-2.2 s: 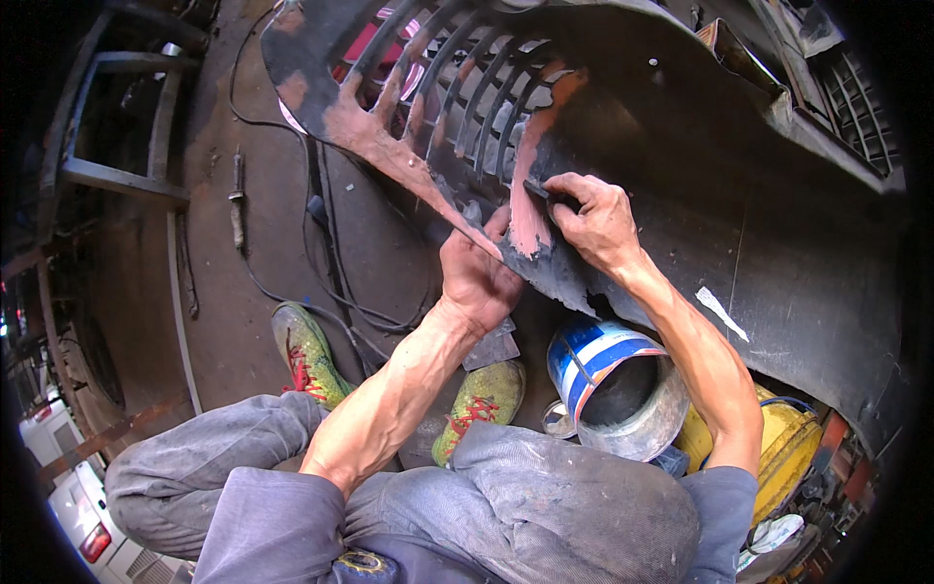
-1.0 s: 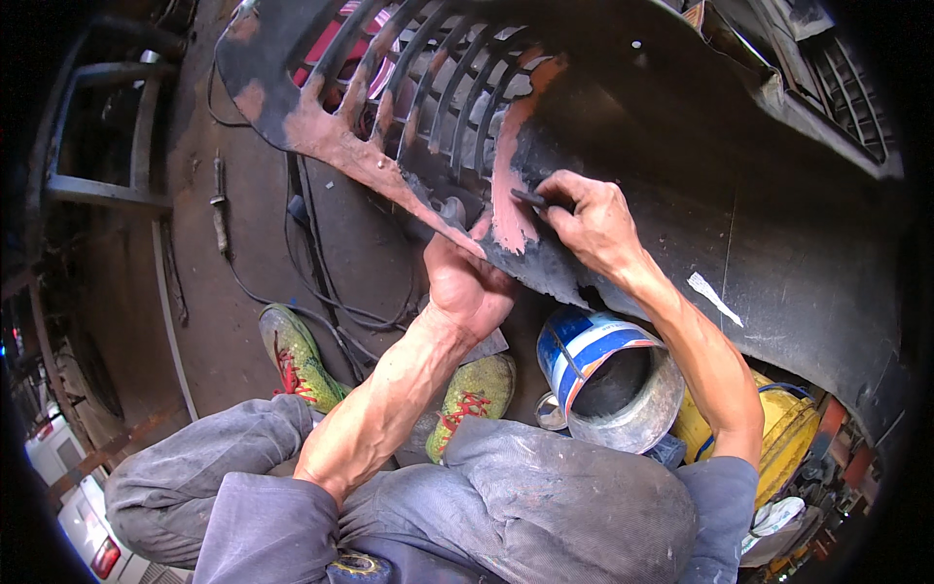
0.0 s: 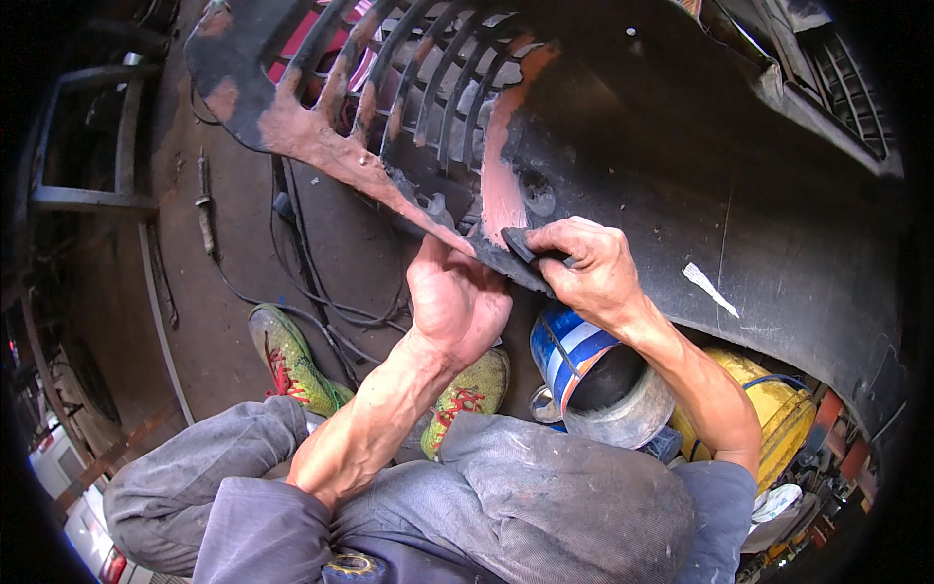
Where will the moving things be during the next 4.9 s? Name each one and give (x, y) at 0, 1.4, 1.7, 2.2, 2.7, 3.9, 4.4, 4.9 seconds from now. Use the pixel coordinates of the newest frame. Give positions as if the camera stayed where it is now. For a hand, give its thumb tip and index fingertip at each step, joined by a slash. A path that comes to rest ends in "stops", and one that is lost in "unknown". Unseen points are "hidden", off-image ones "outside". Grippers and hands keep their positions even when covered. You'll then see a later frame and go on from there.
small black rubber spreader: (520, 245) (558, 198) (529, 199) (555, 217) (526, 159) (517, 136) (535, 130) (520, 169)
left hand: (436, 215)/(486, 197) (437, 214)/(491, 198) (453, 205)/(508, 185) (449, 207)/(501, 192) (439, 194)/(508, 184) (443, 185)/(509, 173) (439, 184)/(508, 169) (433, 189)/(503, 171)
right hand: (549, 259)/(532, 243) (578, 207)/(560, 191) (556, 205)/(536, 190) (582, 217)/(561, 208) (542, 171)/(535, 152) (517, 138)/(526, 129) (551, 141)/(542, 113) (548, 181)/(532, 173)

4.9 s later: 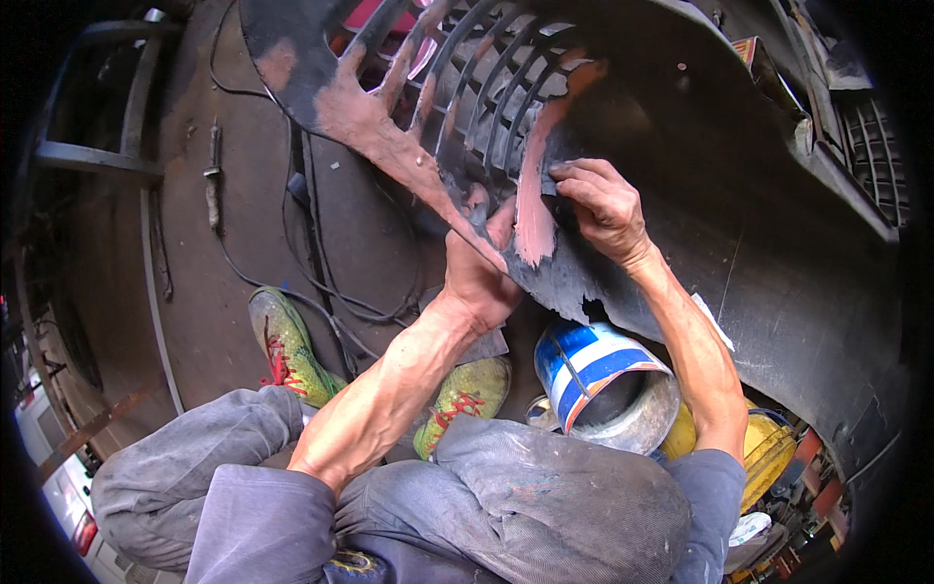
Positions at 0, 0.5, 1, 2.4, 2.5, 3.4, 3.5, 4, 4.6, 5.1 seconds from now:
small black rubber spreader: (552, 182) (547, 170) (541, 168) (534, 148) (541, 141) (566, 176) (559, 159) (558, 183) (552, 173) (559, 213)
left hand: (462, 191)/(536, 184) (475, 187)/(548, 179) (498, 194)/(543, 180) (510, 208)/(546, 184) (510, 208)/(546, 184) (509, 205)/(548, 180) (510, 208)/(550, 182) (501, 202)/(546, 183) (497, 185)/(554, 178) (453, 234)/(526, 221)
right hand: (577, 199)/(564, 189) (570, 184)/(557, 167) (569, 190)/(551, 171) (536, 134)/(537, 134) (547, 122)/(544, 122) (596, 192)/(581, 181) (582, 177)/(574, 161) (587, 202)/(572, 196) (564, 184)/(559, 163) (582, 225)/(567, 195)

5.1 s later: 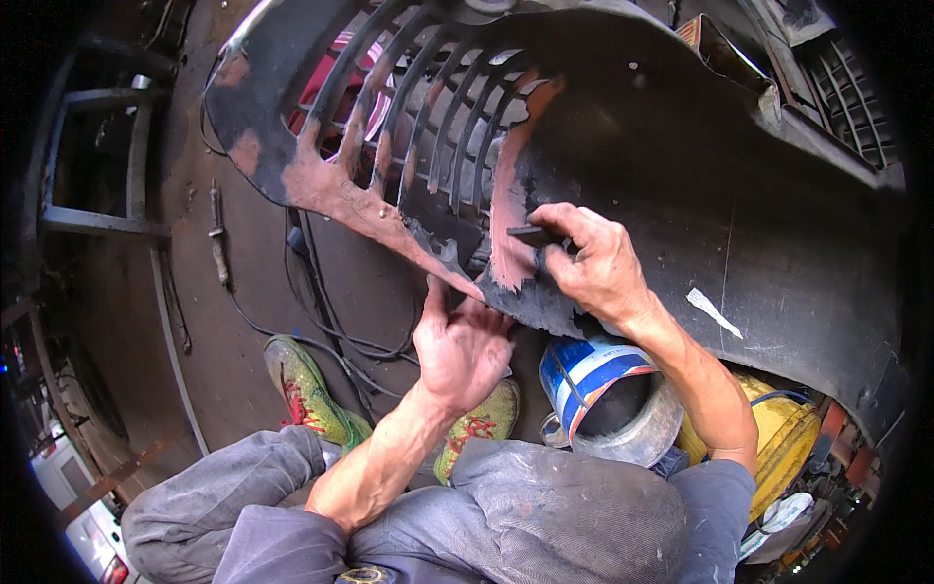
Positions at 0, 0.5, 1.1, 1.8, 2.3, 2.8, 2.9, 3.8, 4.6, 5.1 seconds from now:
small black rubber spreader: (531, 235) (513, 282) (545, 236) (506, 238) (531, 217) (615, 223) (626, 238) (683, 268) (725, 325) (715, 318)
square metal plate with pink filler: (480, 353) (480, 353) (480, 353) (480, 353) (480, 353) (472, 332) (474, 330) (456, 366) (642, 260) (620, 270)
left hand: (434, 270)/(503, 248) (436, 274)/(515, 250) (433, 277)/(516, 253) (416, 269)/(497, 245) (430, 268)/(463, 253) (452, 339)/(452, 297) (464, 343)/(455, 292) (465, 370)/(455, 347) (613, 211)/(586, 156) (616, 226)/(587, 157)
right hand: (556, 243)/(536, 217) (543, 295)/(523, 272) (574, 246)/(558, 226) (547, 243)/(510, 226) (553, 226)/(542, 202) (625, 237)/(631, 190) (635, 258)/(640, 213) (693, 283)/(701, 256) (710, 350)/(745, 342) (704, 331)/(729, 316)

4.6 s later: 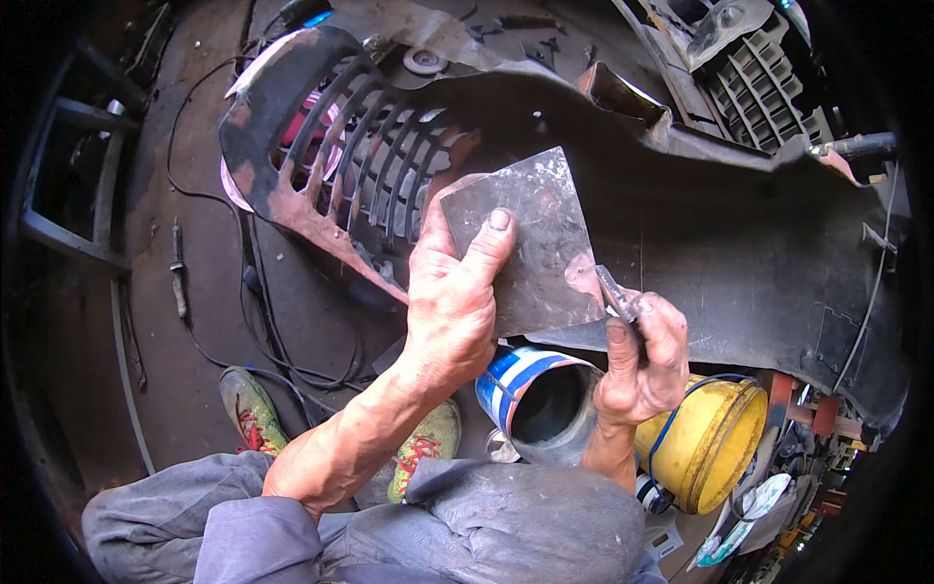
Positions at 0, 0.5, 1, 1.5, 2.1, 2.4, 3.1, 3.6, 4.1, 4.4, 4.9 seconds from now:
small black rubber spreader: (616, 295) (613, 298) (492, 273) (435, 265) (429, 263) (429, 268) (491, 257) (433, 250) (430, 255) (424, 266) (467, 261)
square metal plate with pink filler: (528, 245) (509, 248) (338, 319) (348, 372) (351, 374) (350, 373) (312, 284) (235, 262) (242, 258) (248, 260) (337, 244)
left hand: (506, 217)/(489, 184) (505, 223)/(487, 183) (310, 326)/(321, 269) (347, 382)/(363, 359) (343, 382)/(359, 359) (344, 383)/(356, 362) (265, 292)/(265, 247) (182, 282)/(183, 247) (190, 278)/(193, 241) (195, 279)/(198, 246) (270, 243)/(276, 211)
right hand: (610, 319)/(635, 301) (609, 314)/(620, 289) (510, 282)/(489, 262) (463, 266)/(438, 251) (458, 269)/(432, 257) (458, 272)/(430, 261) (501, 282)/(489, 243) (462, 255)/(427, 249) (465, 260)/(435, 248) (454, 268)/(429, 260) (466, 279)/(449, 241)

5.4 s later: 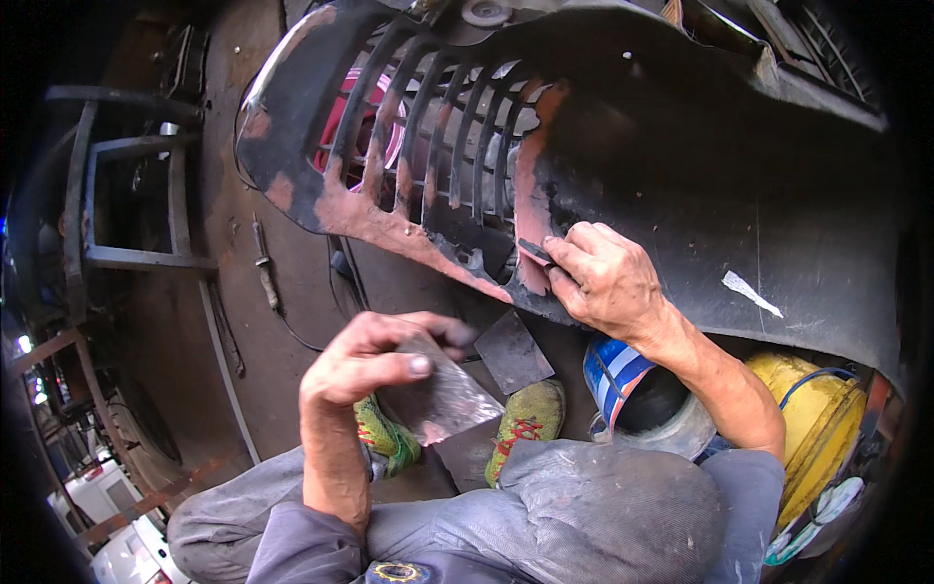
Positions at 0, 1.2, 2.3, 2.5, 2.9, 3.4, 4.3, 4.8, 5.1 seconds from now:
small black rubber spreader: (536, 254) (555, 273) (533, 196) (534, 194) (537, 193) (552, 193) (543, 414) (480, 399) (480, 399)
square metal plate with pink filler: (442, 391) (495, 375) (309, 405) (288, 376) (305, 417) (325, 402) (190, 239) (166, 238) (165, 209)
left hand: (420, 374)/(440, 371) (464, 338)/(496, 336) (264, 389)/(304, 392) (271, 387)/(309, 395) (253, 398)/(303, 399) (279, 376)/(327, 383) (165, 271)/(182, 220) (113, 272)/(118, 219) (122, 258)/(129, 207)
right hand: (556, 272)/(557, 254) (574, 292)/(568, 267) (559, 206)/(536, 192) (561, 202)/(531, 190) (555, 205)/(536, 195) (585, 207)/(554, 195) (558, 433)/(548, 386) (535, 371)/(544, 325) (497, 380)/(521, 319)

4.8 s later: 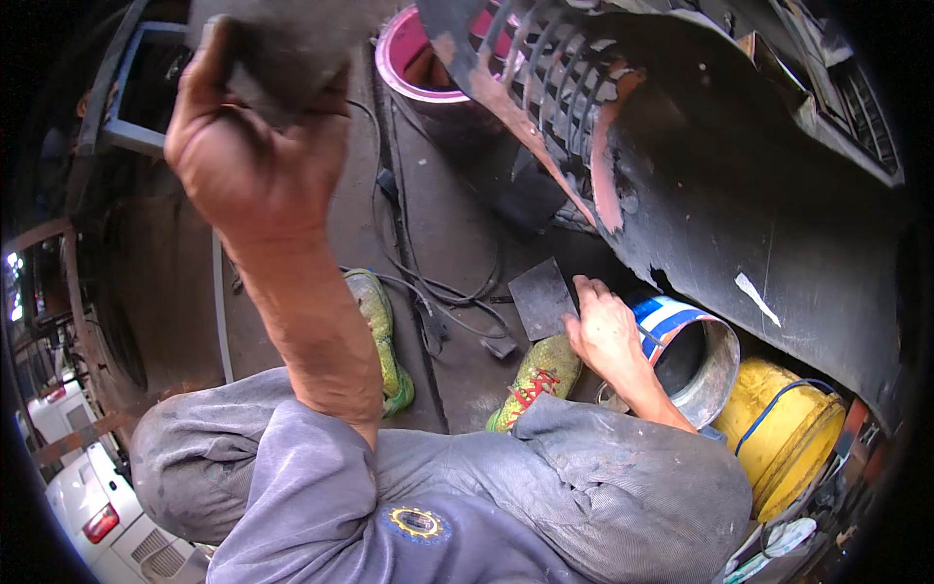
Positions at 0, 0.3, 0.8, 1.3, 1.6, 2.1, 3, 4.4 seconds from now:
square metal plate with pink filler: (285, 44) (292, 19) (565, 102) (737, 238) (768, 230) (757, 232) (747, 252) (761, 253)
square gray metal plate: (543, 299) (529, 290) (622, 327) (708, 316) (751, 365) (769, 333) (771, 320) (749, 324)
left hand: (193, 60)/(237, 2) (207, 56)/(248, 3) (531, 95)/(521, 44) (713, 254)/(736, 202) (772, 245)/(765, 191) (739, 211)/(751, 252) (753, 252)/(734, 217) (736, 275)/(755, 231)
right hand: (563, 320)/(579, 277) (513, 332)/(548, 274) (642, 355)/(630, 318) (687, 322)/(703, 283) (724, 363)/(757, 340) (731, 355)/(760, 326) (776, 331)/(776, 301) (730, 343)/(748, 291)

